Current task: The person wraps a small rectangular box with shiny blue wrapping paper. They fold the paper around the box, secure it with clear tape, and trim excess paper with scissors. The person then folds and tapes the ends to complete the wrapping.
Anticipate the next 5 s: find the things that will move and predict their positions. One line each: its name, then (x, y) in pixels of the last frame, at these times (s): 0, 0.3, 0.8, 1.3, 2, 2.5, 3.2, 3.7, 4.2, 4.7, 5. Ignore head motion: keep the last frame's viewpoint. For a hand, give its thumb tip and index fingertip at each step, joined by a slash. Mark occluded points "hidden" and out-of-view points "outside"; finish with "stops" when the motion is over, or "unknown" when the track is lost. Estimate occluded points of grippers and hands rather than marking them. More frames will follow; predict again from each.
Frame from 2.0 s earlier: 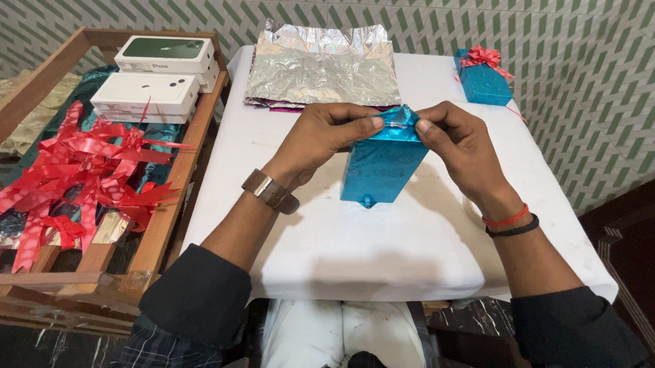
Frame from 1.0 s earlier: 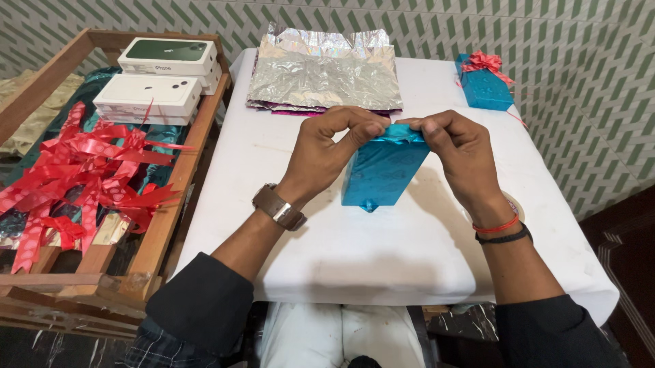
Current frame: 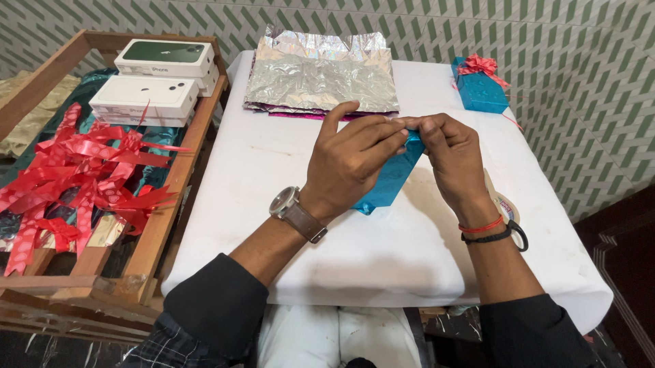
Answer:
box wrapped in shiny blue paper: (387, 170) (384, 165) (379, 161) (378, 157) (374, 150) stops
roll of clear tape: (493, 213) (493, 213) (493, 213) (493, 213) (493, 213) (493, 213) (470, 195) (465, 169) (422, 167) (417, 185) (407, 204)
black-handled scissors: (505, 221) (505, 221) (505, 221) (505, 221) (505, 221) (513, 209) (519, 195) (493, 225) (406, 214) (406, 222) (396, 232)
left hand: (397, 148)/(403, 136) (389, 144)/(399, 129) (382, 143)/(392, 130) (386, 151)/(393, 133) (382, 158)/(389, 129) (383, 159)/(391, 131) (386, 161)/(391, 139) (388, 163)/(382, 154) (389, 171)/(388, 156) (386, 164)/(380, 164) (390, 162)/(379, 163)
right hand: (428, 123)/(409, 127) (394, 171)/(401, 133) (373, 176)/(379, 146) (374, 172)/(377, 143) (489, 179)/(499, 178) (491, 200)/(506, 178) (483, 178)/(493, 174) (454, 196)/(459, 187) (396, 195)/(410, 189) (387, 210)/(407, 207) (380, 230)/(401, 224)

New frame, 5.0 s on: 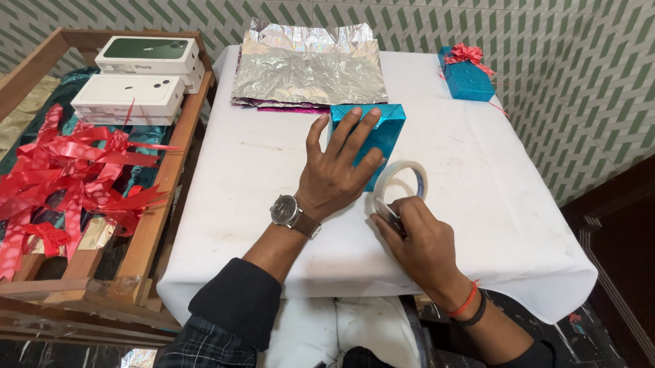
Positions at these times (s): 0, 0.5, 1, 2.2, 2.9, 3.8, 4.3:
roll of clear tape: (400, 191) (384, 190) (387, 193) hidden (388, 192) stops
black-handled scissors: (391, 217) (435, 218) (453, 192) (442, 179) (450, 184) (399, 232) (403, 221)
right hand: (373, 220)/(394, 213) (419, 190)/(416, 187) (439, 180)/(437, 182) (461, 186)/(438, 174) (426, 202)/(428, 181) (430, 243)/(370, 242) (432, 233)/(373, 228)

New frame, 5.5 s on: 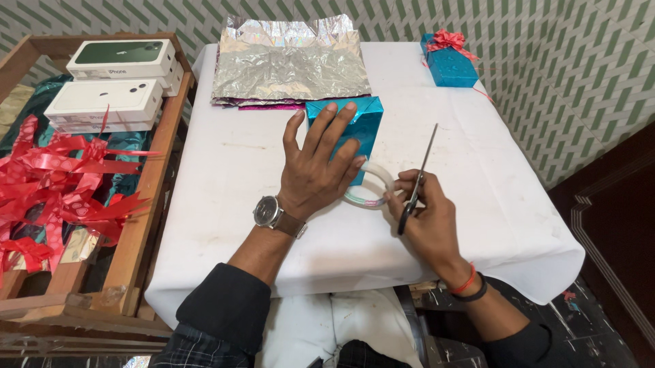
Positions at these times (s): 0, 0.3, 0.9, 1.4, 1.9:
roll of clear tape: (367, 184) (406, 169) (431, 171) stops
black-handled scissors: (419, 179) (461, 161) (478, 161) (443, 171) (438, 175)
left hand: (363, 154)/(350, 148) (369, 158)/(350, 149) (370, 160)/(350, 150) (374, 165)/(351, 150) (376, 174)/(350, 149)
right hand: (388, 199)/(402, 180) (432, 174)/(444, 161) (450, 182)/(473, 157) (435, 200)/(447, 165) (458, 200)/(440, 173)

